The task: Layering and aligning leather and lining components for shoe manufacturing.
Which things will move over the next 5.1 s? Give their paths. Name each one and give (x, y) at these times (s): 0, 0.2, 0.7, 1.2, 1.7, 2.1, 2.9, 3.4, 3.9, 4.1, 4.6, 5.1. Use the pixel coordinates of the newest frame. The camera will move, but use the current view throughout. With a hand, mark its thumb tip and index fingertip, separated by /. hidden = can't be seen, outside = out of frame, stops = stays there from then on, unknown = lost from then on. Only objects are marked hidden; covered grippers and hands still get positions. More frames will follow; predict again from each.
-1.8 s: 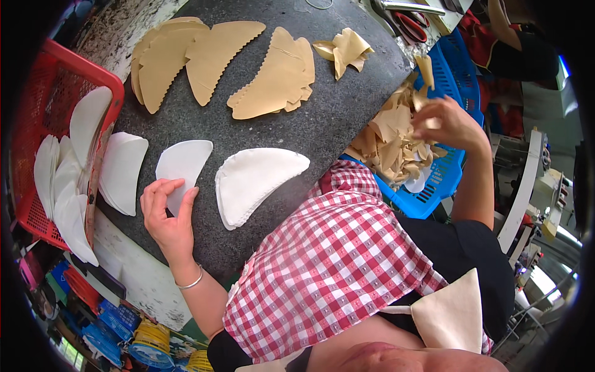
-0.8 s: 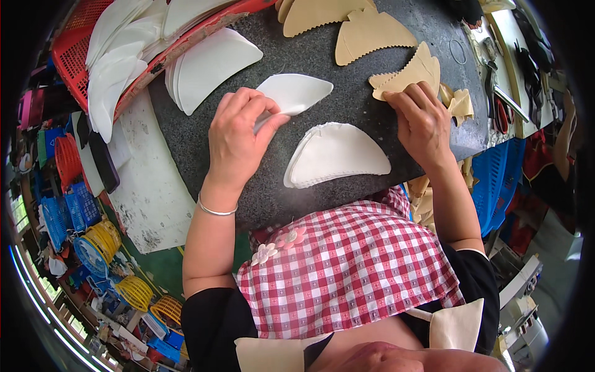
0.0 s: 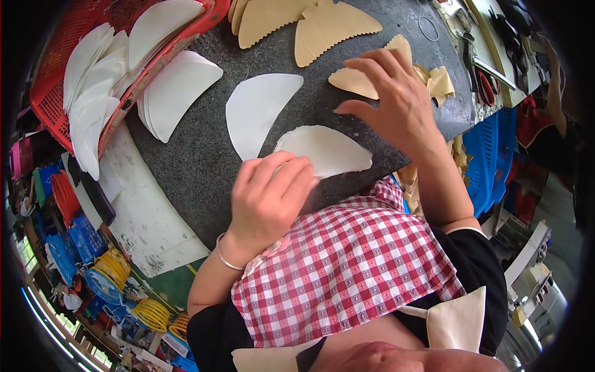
stack of white leather pieces: (325, 153) (325, 153) (325, 153) (325, 153) (325, 153) (325, 153) (325, 153) (325, 153) (325, 153) (319, 160) (322, 166) (324, 156)
thin white lining piece: (324, 149) (344, 149) (344, 149) (344, 149) (344, 149) (344, 149) (344, 149) hidden hidden hidden hidden hidden
serrated adhesive reinforcement piece: (364, 78) (385, 66) (429, 47) (314, 80) (272, 99) (328, 93) (331, 161) (319, 156) (316, 152) (315, 173) hidden hidden
serrated adhesive reinforcement piece: hidden hidden (381, 74) (381, 74) (381, 74) (381, 74) (381, 74) (381, 74) (381, 74) (381, 74) (381, 74) (392, 60)
left hand: (309, 184)/(306, 173) (312, 173)/(308, 155) (348, 113)/(359, 96) (318, 129)/(322, 125) (322, 140)/(320, 131) (313, 145)/(298, 115) (261, 179)/(267, 169) (290, 181)/(284, 190) (277, 164)/(254, 161) (328, 171)/(322, 138) (299, 181)/(301, 179) (284, 142)/(313, 141)
right hand: (354, 95)/(350, 69) (368, 94)/(360, 83) (423, 81)/(415, 61) (335, 137)/(339, 125) (344, 128)/(337, 122) (335, 146)/(333, 137) (368, 149)/(383, 127) (348, 145)/(367, 141) (350, 143)/(362, 138) (346, 174)/(354, 168) (357, 141)/(356, 128) (373, 97)/(362, 78)

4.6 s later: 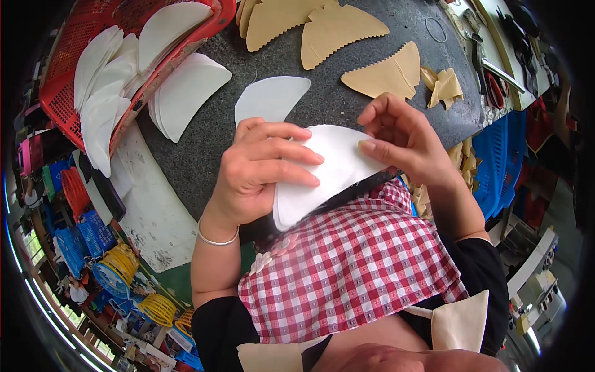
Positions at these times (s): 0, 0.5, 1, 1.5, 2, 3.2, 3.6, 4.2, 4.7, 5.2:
thin white lining piece: (267, 99) (267, 99) (267, 99) (267, 99) (267, 99) (267, 99) (267, 99) (267, 99) (255, 108) (245, 74)
serrated adhesive reinforcement piece: (388, 75) (397, 61) (449, 46) (364, 32) (283, 74) (322, 153) (321, 157) (321, 150) stops
left hand: (304, 182)/(306, 180) (290, 143)/(319, 142) (359, 95)/(374, 88) (337, 103)/(343, 100) (344, 164)/(323, 136) (281, 189)/(276, 179) (296, 180)/(288, 188) (293, 166)/(274, 177) (255, 132)/(244, 132) (228, 115)/(224, 117)
right hand: (362, 143)/(362, 129) (379, 98)/(368, 79) (468, 50)/(461, 42) (355, 108)/(353, 93) (351, 141)/(337, 126) (364, 144)/(379, 143) (352, 149)/(367, 148) (343, 143)/(370, 136) (372, 85)/(369, 68) (307, 129)/(287, 116)

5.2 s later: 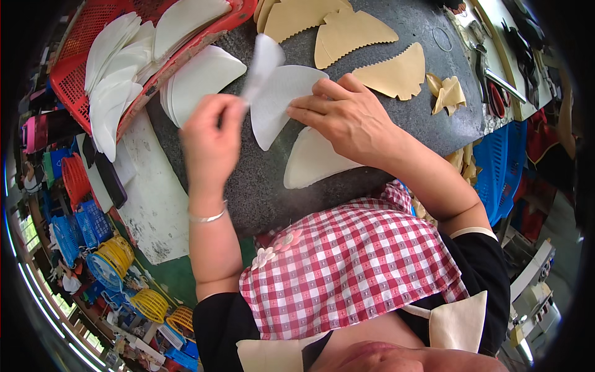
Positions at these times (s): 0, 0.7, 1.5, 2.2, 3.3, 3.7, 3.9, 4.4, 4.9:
thin white lining piece: (262, 68) (353, 149) stops
serrated adhesive reinforcement piece: (396, 74) (405, 69) (364, 60) (366, 68) (330, 79) (319, 97) (310, 86) (325, 143) (333, 87)
tan backing paper scrap: hidden hidden hidden hidden hidden hidden hidden (383, 113) (451, 134)
left hand: (239, 108)/(235, 110) (349, 115)/(353, 98) (341, 118)/(347, 113) (352, 161)/(328, 129) (330, 127)/(331, 118) (334, 136)/(339, 128) (342, 153)/(332, 138) (294, 150)/(293, 103) (287, 141)/(267, 85)
right hand: (315, 127)/(296, 114) (377, 82)/(376, 77) (359, 120)/(357, 109) (343, 147)/(349, 140) (352, 127)/(349, 116) (361, 137)/(359, 131) (359, 143)/(357, 138) (424, 76)/(403, 74) (410, 120)/(419, 105)

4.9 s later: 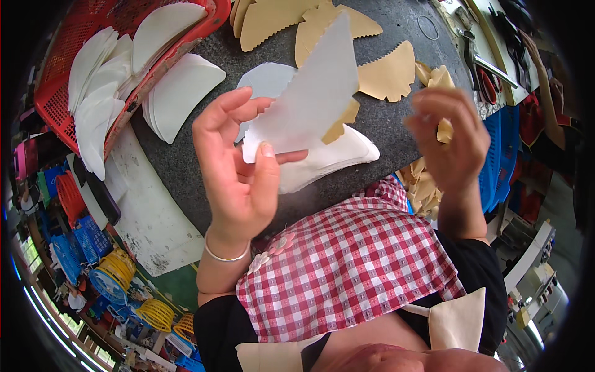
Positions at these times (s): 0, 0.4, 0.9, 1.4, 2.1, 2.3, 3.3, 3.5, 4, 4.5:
stack of white leather pieces: (335, 158) (335, 158) (335, 158) (335, 158) (335, 158) (335, 158) (335, 158) (335, 158) (321, 198) (325, 156)
serrated adhesive reinforcement piece: (310, 98) (314, 90) (316, 112) (302, 124) (307, 161) (298, 149) (317, 150) (314, 150) hidden hidden
left hand: (273, 148)/(247, 91) (278, 157)/(228, 96) (295, 173)/(272, 105) (258, 166)/(236, 100) (221, 174)/(235, 163) (204, 161)/(243, 154) (284, 165)/(268, 165) (296, 150)/(276, 116) (312, 206)/(310, 201) (284, 164)/(298, 171)
right hand: (401, 116)/(409, 100) (348, 132)/(350, 119) (348, 136)/(346, 127) (444, 118)/(451, 113) (336, 130)/(345, 74) (341, 126)/(360, 114) (351, 141)/(368, 142) (350, 150)/(368, 149) (358, 140)/(335, 113) (362, 90)/(367, 67)

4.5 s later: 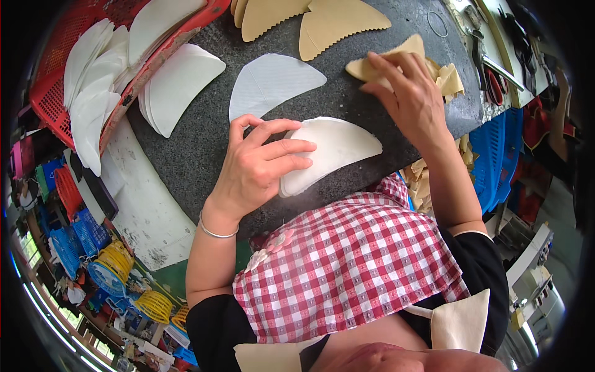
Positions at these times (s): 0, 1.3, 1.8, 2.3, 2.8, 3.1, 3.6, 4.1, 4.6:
thin white lining piece: (271, 82) (271, 82) (271, 82) (271, 82) (271, 82) (271, 82) (271, 82) (265, 91) (358, 140)
serrated adhesive reinforcement piece: (390, 60) (320, 70) (356, 62) (342, 178) (326, 144) (324, 154) (322, 146) (325, 148) hidden
left hand: (284, 159)/(299, 166) (324, 129)/(329, 118) (352, 169)/(316, 136) (291, 180)/(302, 127) (246, 188)/(269, 167) (295, 183)/(285, 190) (297, 167)/(273, 178) (249, 115)/(239, 107) (333, 141)/(335, 127)
right hand: (368, 84)/(374, 61) (343, 130)/(345, 120) (347, 145)/(342, 141) (439, 67)/(423, 71) (373, 138)/(390, 132) (355, 153)/(382, 149) (344, 144)/(370, 136) (362, 83)/(369, 57) (365, 90)/(369, 86)

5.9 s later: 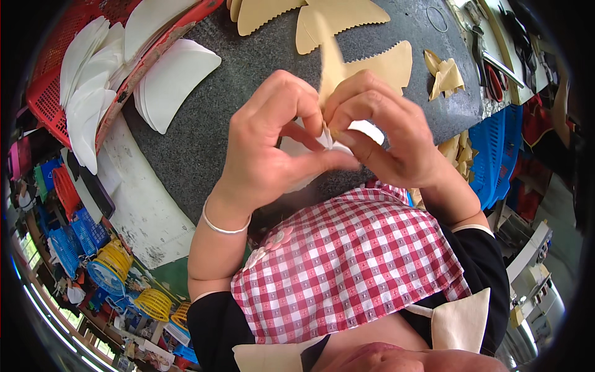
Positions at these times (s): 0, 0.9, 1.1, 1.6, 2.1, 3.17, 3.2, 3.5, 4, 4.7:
stack of white leather pieces: (358, 135) (358, 135) (358, 135) (358, 135) (320, 151) (332, 146) stops
serrated adhesive reinforcement piece: (330, 65) (347, 168) (322, 144) (320, 141) (308, 159) hidden hidden hidden hidden hidden
serrated adhesive reinforcement piece: (386, 67) (386, 67) (386, 67) (386, 67) (386, 67) (393, 53) (394, 53) (490, 39) (363, 48) (292, 75)
left hand: (346, 148)/(323, 121) (278, 174)/(276, 167) (292, 199)/(283, 187) (294, 170)/(281, 176) (297, 173)/(300, 158) (333, 109)/(343, 111) (343, 101)/(353, 102) (355, 96)/(363, 92) (353, 103)/(358, 101) (334, 148)/(327, 126)
right hand: (339, 129)/(343, 122) (374, 153)/(389, 138) (362, 144)/(384, 142) (347, 136)/(373, 136) (365, 148)/(357, 123) (372, 79)/(376, 79) (375, 77)/(378, 78) (514, 69)/(513, 64) (363, 96)/(360, 92) (353, 132)/(347, 124)

